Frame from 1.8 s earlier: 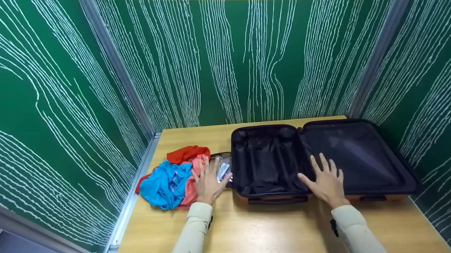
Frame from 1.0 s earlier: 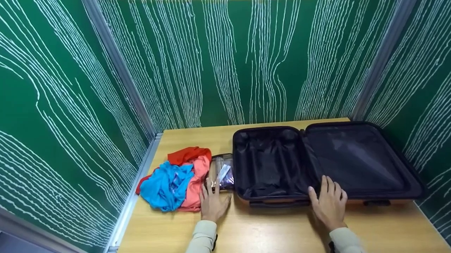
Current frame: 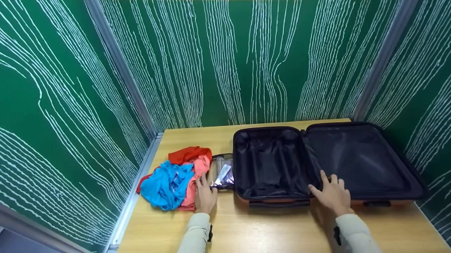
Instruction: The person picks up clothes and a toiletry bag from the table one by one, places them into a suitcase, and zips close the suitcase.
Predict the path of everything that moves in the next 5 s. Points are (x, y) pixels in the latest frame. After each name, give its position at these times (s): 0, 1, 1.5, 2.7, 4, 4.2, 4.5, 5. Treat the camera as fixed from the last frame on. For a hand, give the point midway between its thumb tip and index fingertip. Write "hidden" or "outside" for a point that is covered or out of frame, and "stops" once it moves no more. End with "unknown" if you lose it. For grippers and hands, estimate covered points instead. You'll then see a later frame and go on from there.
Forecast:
blue garment: (166, 186) (165, 183) (165, 181) (166, 184) (169, 182) (168, 181) (166, 179) (166, 166)
left hand: (217, 178) (187, 173) (180, 178) (177, 186) (168, 186) (168, 185) (164, 184) (165, 164)

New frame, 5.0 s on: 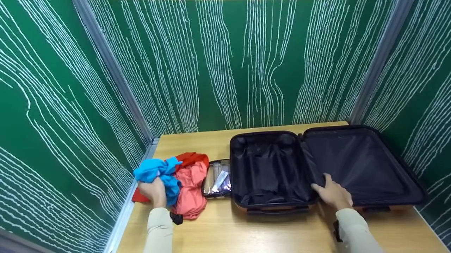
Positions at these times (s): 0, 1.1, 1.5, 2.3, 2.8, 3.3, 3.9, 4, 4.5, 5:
blue garment: (161, 175) (170, 151) (175, 145) (187, 135) (198, 132) (209, 130) (237, 132) (242, 134) (254, 140) (255, 145)
left hand: (160, 173) (170, 143) (176, 135) (187, 124) (198, 120) (209, 116) (236, 117) (242, 118) (253, 122) (255, 128)

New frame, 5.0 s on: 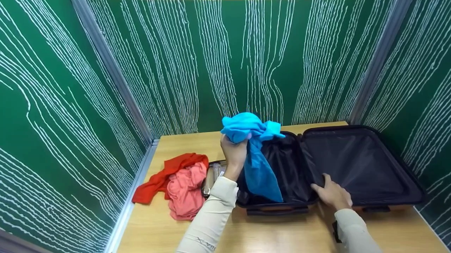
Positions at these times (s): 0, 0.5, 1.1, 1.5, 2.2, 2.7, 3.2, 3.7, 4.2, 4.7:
blue garment: (254, 145) (250, 151) (246, 160) (248, 168) (251, 177) (251, 176) stops
left hand: (253, 128) (249, 133) (245, 141) (244, 151) (242, 163) (245, 165) (248, 165) (250, 166) (251, 165) (253, 161)

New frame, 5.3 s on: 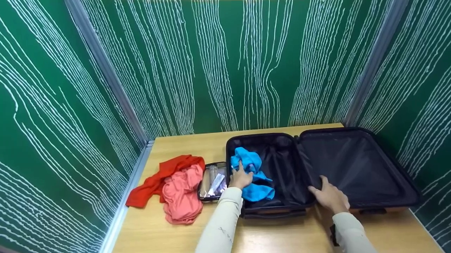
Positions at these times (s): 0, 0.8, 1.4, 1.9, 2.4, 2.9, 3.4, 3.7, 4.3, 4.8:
left hand: (255, 164) (253, 171) (253, 170) (253, 169) (214, 168) (196, 192) (191, 195) stops

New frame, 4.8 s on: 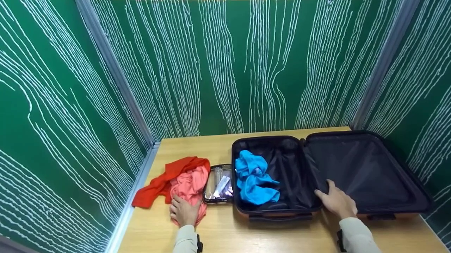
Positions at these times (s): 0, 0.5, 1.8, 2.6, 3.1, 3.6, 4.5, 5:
coral pink garment: (189, 191) (190, 191) (180, 174) (189, 169) (195, 173) (196, 179) (197, 173) (198, 168)
left hand: (197, 196) (196, 196) (181, 174) (174, 161) (184, 164) (183, 166) (185, 161) (189, 158)

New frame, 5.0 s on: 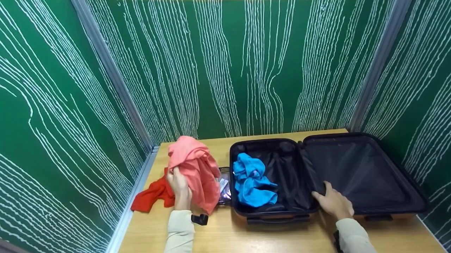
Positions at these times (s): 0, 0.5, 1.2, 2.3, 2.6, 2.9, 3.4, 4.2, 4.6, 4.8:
coral pink garment: (195, 171) (198, 164) (206, 155) (222, 141) (234, 138) (247, 139) (265, 142) (271, 131) (272, 124) (272, 124)
left hand: (187, 161) (189, 154) (195, 146) (210, 133) (223, 130) (236, 130) (254, 131) (265, 118) (268, 110) (269, 111)

